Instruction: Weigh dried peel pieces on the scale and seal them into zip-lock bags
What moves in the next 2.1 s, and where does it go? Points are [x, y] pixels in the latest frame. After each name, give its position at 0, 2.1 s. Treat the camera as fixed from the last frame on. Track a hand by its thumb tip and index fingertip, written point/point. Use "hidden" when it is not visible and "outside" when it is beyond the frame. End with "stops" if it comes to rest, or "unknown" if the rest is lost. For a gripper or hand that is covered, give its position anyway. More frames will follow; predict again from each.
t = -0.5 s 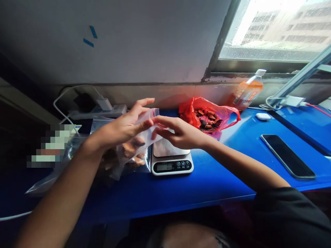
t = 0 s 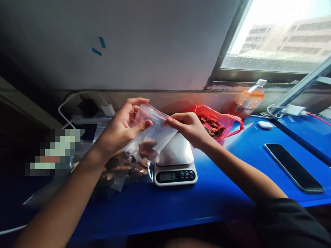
clear zip-lock bag of dried peel: [146, 138] [112, 144]
left hand: [154, 123]/[149, 105] [108, 116]/[100, 116]
right hand: [165, 123]/[165, 130] [162, 175]/[158, 160]

